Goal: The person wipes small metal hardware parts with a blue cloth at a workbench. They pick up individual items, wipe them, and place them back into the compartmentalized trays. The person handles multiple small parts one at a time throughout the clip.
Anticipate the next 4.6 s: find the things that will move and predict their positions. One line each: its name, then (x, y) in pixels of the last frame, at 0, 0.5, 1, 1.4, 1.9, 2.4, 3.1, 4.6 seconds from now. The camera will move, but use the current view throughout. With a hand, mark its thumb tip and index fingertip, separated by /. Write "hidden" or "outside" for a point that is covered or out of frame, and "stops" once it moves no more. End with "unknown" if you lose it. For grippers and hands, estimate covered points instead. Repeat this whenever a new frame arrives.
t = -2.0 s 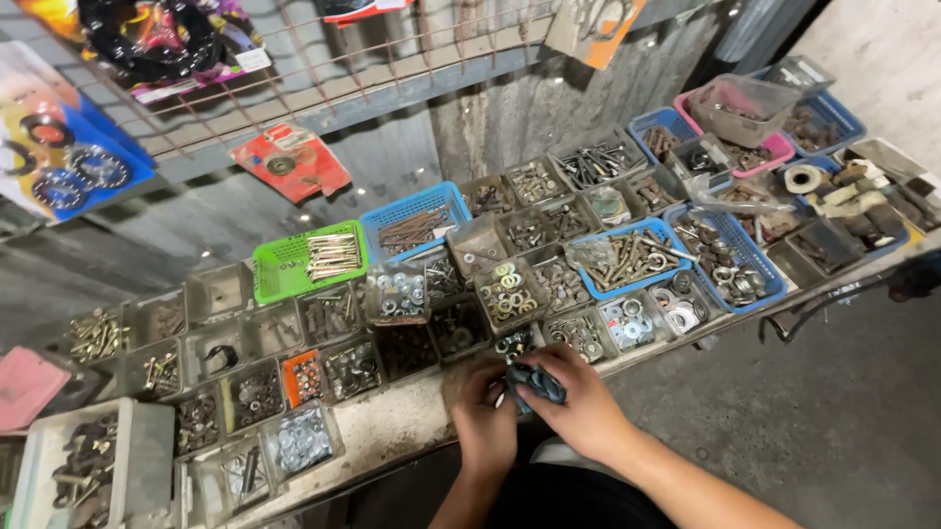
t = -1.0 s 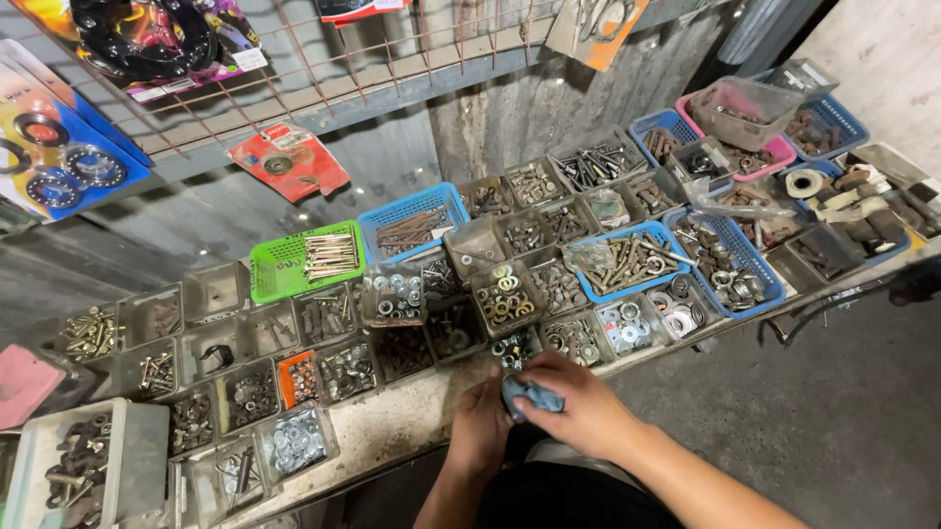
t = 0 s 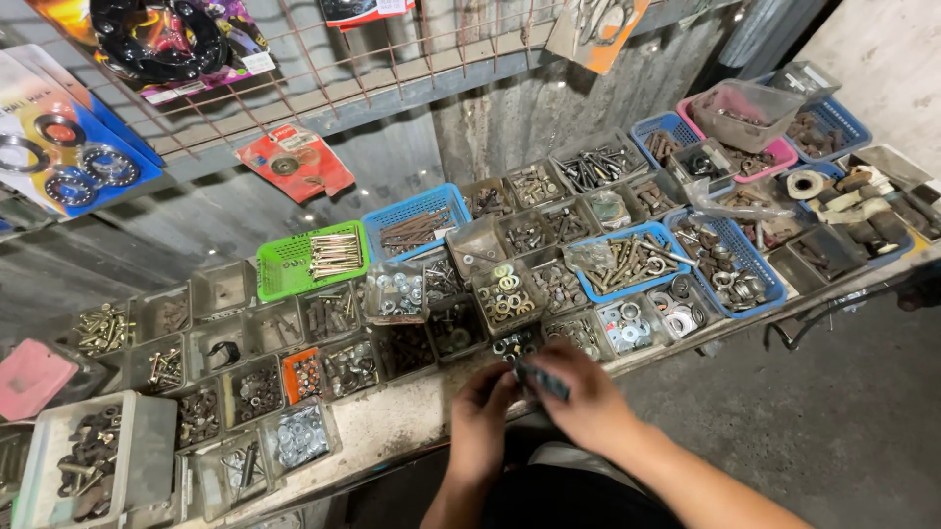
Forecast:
blue cloth: (543, 382) (541, 379) (527, 386) (534, 380) (529, 377) (516, 373) (434, 310) (555, 384)
small metal nut: (516, 372) (511, 371) (503, 368) (507, 368) (504, 371) (491, 365) (412, 319) hidden
left hand: (509, 381)/(516, 369) (503, 380)/(507, 364) (492, 372)/(500, 360) (510, 382)/(511, 364) (503, 383)/(503, 360) (495, 382)/(492, 358) (418, 339)/(412, 322) (519, 380)/(521, 378)
right hand: (533, 387)/(522, 368) (533, 383)/(525, 364) (521, 391)/(509, 371) (524, 384)/(513, 363) (522, 383)/(516, 367) (512, 360)/(499, 367) (436, 310)/(430, 306) (549, 386)/(544, 369)

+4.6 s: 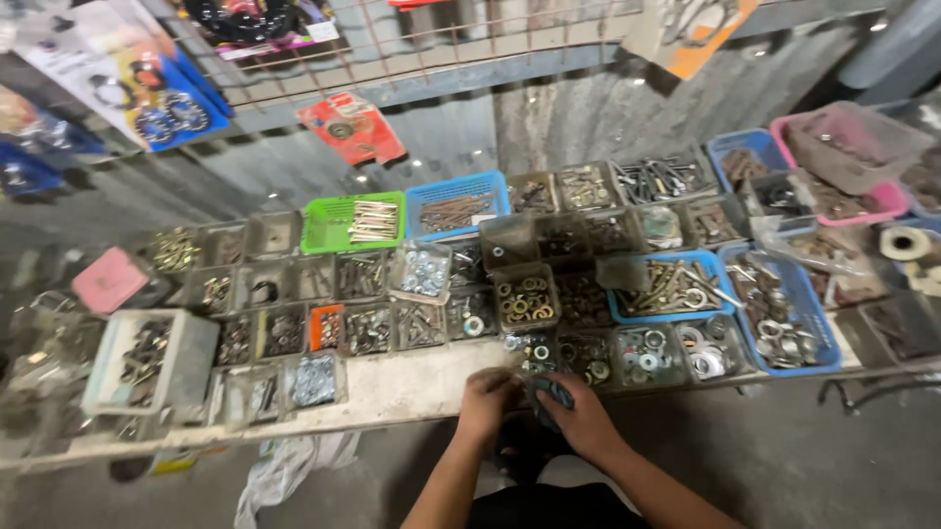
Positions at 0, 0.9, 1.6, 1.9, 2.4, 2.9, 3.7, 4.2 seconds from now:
blue cloth: (548, 397) (507, 380) (513, 428) (500, 428) (509, 414) (514, 407) stops
small silver metal nut: (519, 381) (483, 374) (487, 388) (481, 387) (471, 386) (486, 407) (495, 396) (489, 388)
left hand: (514, 384)/(517, 383) (473, 376)/(489, 370) (477, 398)/(486, 381) (475, 399)/(489, 395) (475, 400)/(469, 376) (492, 423)/(493, 399) (489, 413)/(499, 388) (480, 395)/(493, 387)
right hand: (541, 398)/(542, 380) (499, 381)/(498, 361) (513, 406)/(492, 399) (490, 423)/(485, 402) (503, 399)/(502, 381) (507, 398)/(509, 385) (499, 415)/(508, 402) (498, 407)/(500, 392)

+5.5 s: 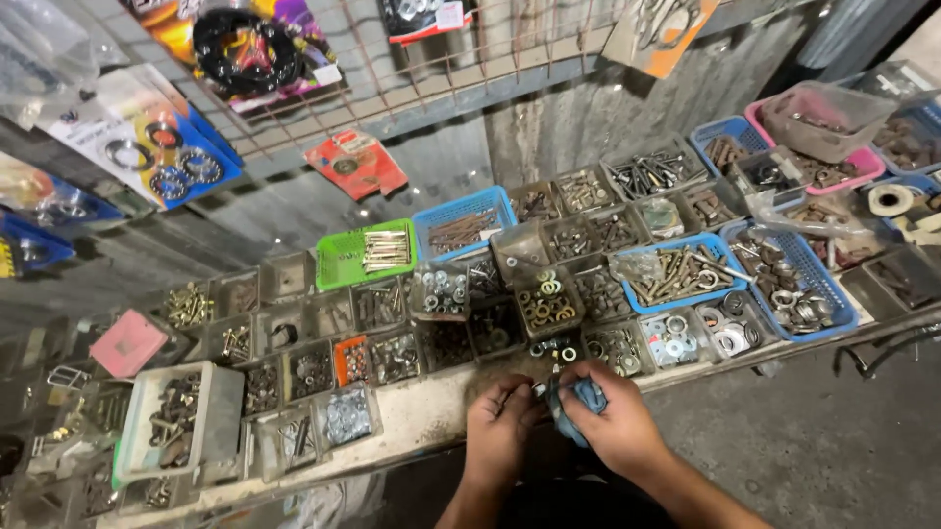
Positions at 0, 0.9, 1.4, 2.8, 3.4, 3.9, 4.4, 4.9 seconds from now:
blue cloth: (576, 404) (561, 419) (564, 407) (569, 430) (541, 416) (543, 411) (539, 426) (544, 423)
small silver metal nut: (538, 389) (534, 410) (528, 401) (526, 400) (517, 407) (522, 409) (515, 401) (507, 384)
left hand: (523, 393)/(530, 385) (532, 427)/(540, 409) (522, 410)/(534, 401) (522, 410)/(526, 394) (512, 407)/(518, 404) (508, 414)/(514, 412) (502, 410)/(509, 408) (500, 394)/(509, 390)
right hand: (567, 400)/(563, 386) (551, 425)/(542, 408) (558, 409)/(548, 396) (556, 411)/(536, 404) (534, 427)/(527, 403) (539, 414)/(537, 392) (532, 428)/(523, 407) (538, 409)/(526, 396)

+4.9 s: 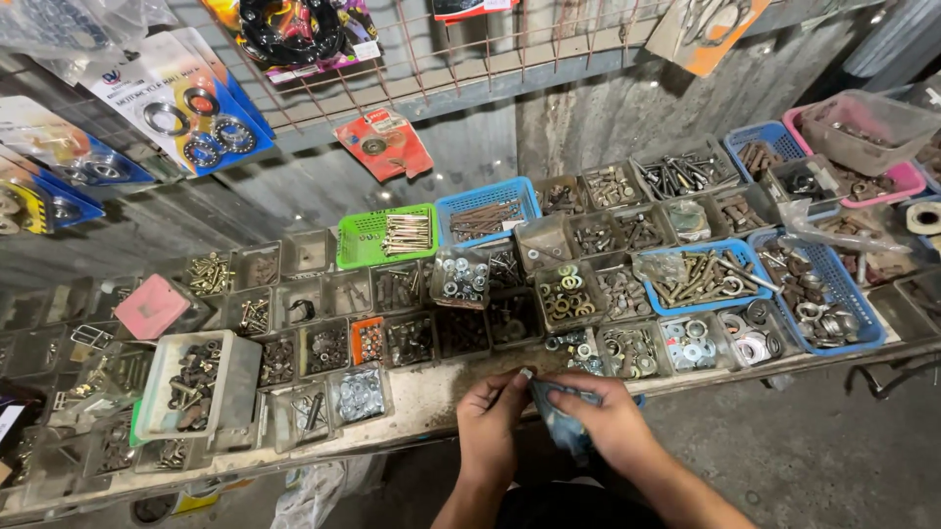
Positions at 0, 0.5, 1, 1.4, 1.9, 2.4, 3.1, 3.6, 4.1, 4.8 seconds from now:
blue cloth: (562, 414) (570, 410) (571, 402) (565, 415) (548, 400) (503, 354) (533, 335) (593, 387) (591, 388) (544, 388)
small silver metal nut: (526, 373) (535, 377) (546, 391) (540, 398) (518, 389) (481, 341) hidden hidden hidden hidden
shiny metal nut: hidden hidden hidden hidden hidden hidden hidden hidden (565, 370) (524, 369)
left hand: (519, 383)/(528, 380) (527, 383)/(531, 376) (545, 413)/(542, 378) (539, 414)/(543, 397) (526, 408)/(540, 395) (482, 355)/(476, 346) (517, 342)/(516, 318) (568, 377)/(569, 357) (565, 375)/(569, 358) (520, 382)/(522, 363)
right hand: (556, 401)/(544, 387) (571, 405)/(550, 388) (560, 417)/(552, 373) (549, 403)/(549, 399) (534, 413)/(535, 379) (493, 356)/(495, 330) (531, 328)/(518, 317) (591, 387)/(587, 370) (581, 381)/(580, 363) (533, 381)/(534, 361)

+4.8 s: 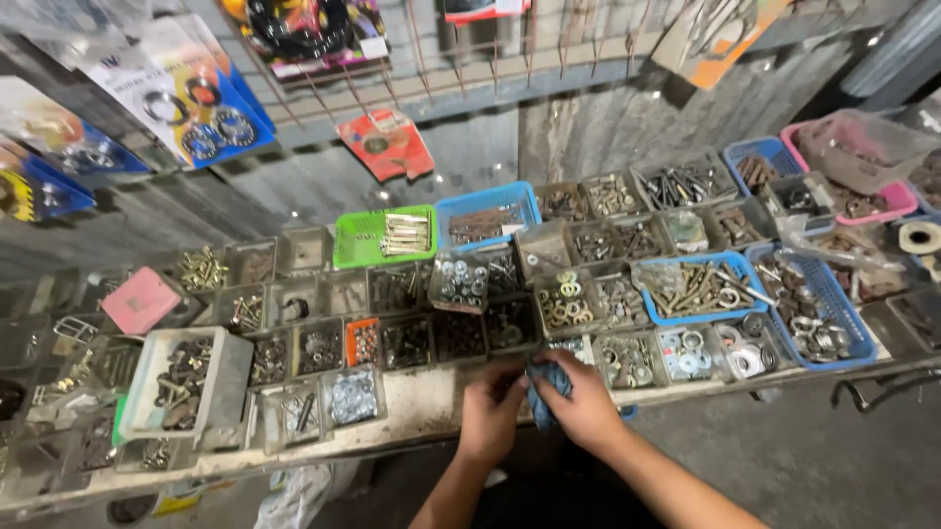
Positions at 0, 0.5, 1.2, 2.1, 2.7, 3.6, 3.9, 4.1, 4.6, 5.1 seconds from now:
blue cloth: (547, 391) (554, 397) (556, 392) (553, 412) (556, 405) (555, 411) (560, 407) (559, 409) (572, 433) (565, 416)
shiny metal nut: (526, 372) (535, 378) (525, 370) (520, 391) (521, 377) (525, 373) (531, 377) (530, 375) (538, 387) (538, 385)
left hand: (523, 384)/(525, 366) (531, 392)/(531, 375) (521, 380)/(534, 367) (520, 410)/(532, 393) (513, 386)/(522, 380) (516, 391)/(519, 377) (523, 393)/(527, 378) (522, 392)/(525, 378) (533, 404)/(531, 393) (530, 398)/(535, 389)
right hand: (536, 384)/(537, 364) (542, 390)/(545, 372) (547, 394)/(545, 377) (546, 415)/(538, 393) (550, 405)/(541, 378) (550, 386)/(544, 375) (543, 402)/(547, 385) (547, 405)/(543, 382) (554, 399)/(549, 389) (551, 409)/(549, 366)

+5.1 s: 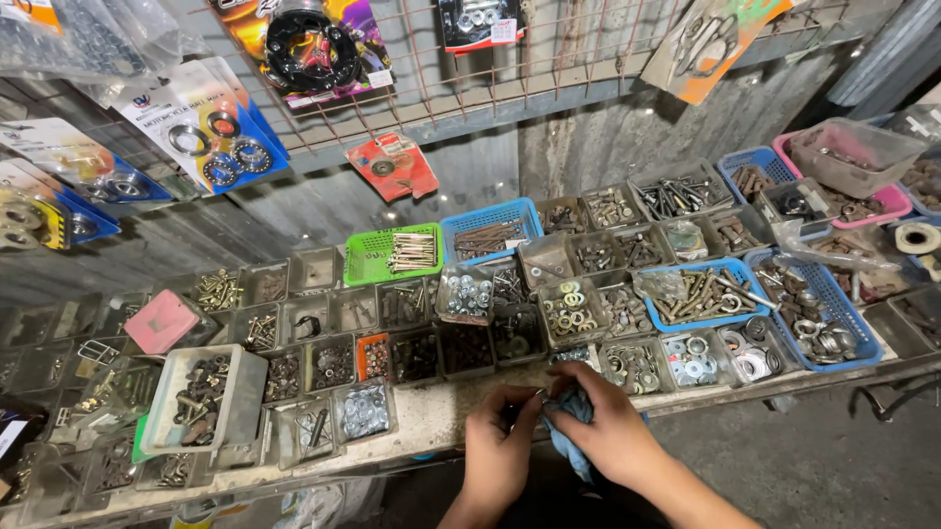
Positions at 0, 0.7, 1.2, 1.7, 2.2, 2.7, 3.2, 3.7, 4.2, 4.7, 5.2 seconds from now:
blue cloth: (569, 425) (570, 412) (573, 422) (577, 428) (569, 433) (578, 427) (583, 441) (578, 425) (578, 425) (564, 422) (499, 368)
shiny metal nut: (541, 394) (549, 386) (528, 379) (546, 388) (554, 390) (553, 394) (555, 401) (548, 399) (544, 392) (536, 399) (479, 340)
left hand: (533, 407)/(538, 398) (539, 395)/(544, 393) (528, 391)/(524, 375) (537, 402)/(547, 384) (540, 405)/(548, 390) (546, 407)/(549, 395) (546, 411)/(554, 401) (540, 409)/(547, 398) (540, 408)/(539, 386) (534, 411)/(539, 403) (480, 351)/(471, 346)
right hand: (554, 418)/(552, 375) (555, 411)/(553, 385) (559, 415)/(554, 389) (564, 418)/(557, 408) (564, 407)/(557, 391) (568, 415)/(564, 396) (562, 416)/(560, 405) (560, 424)/(560, 409) (561, 413)/(560, 400) (558, 419)/(553, 394) (493, 352)/(484, 336)

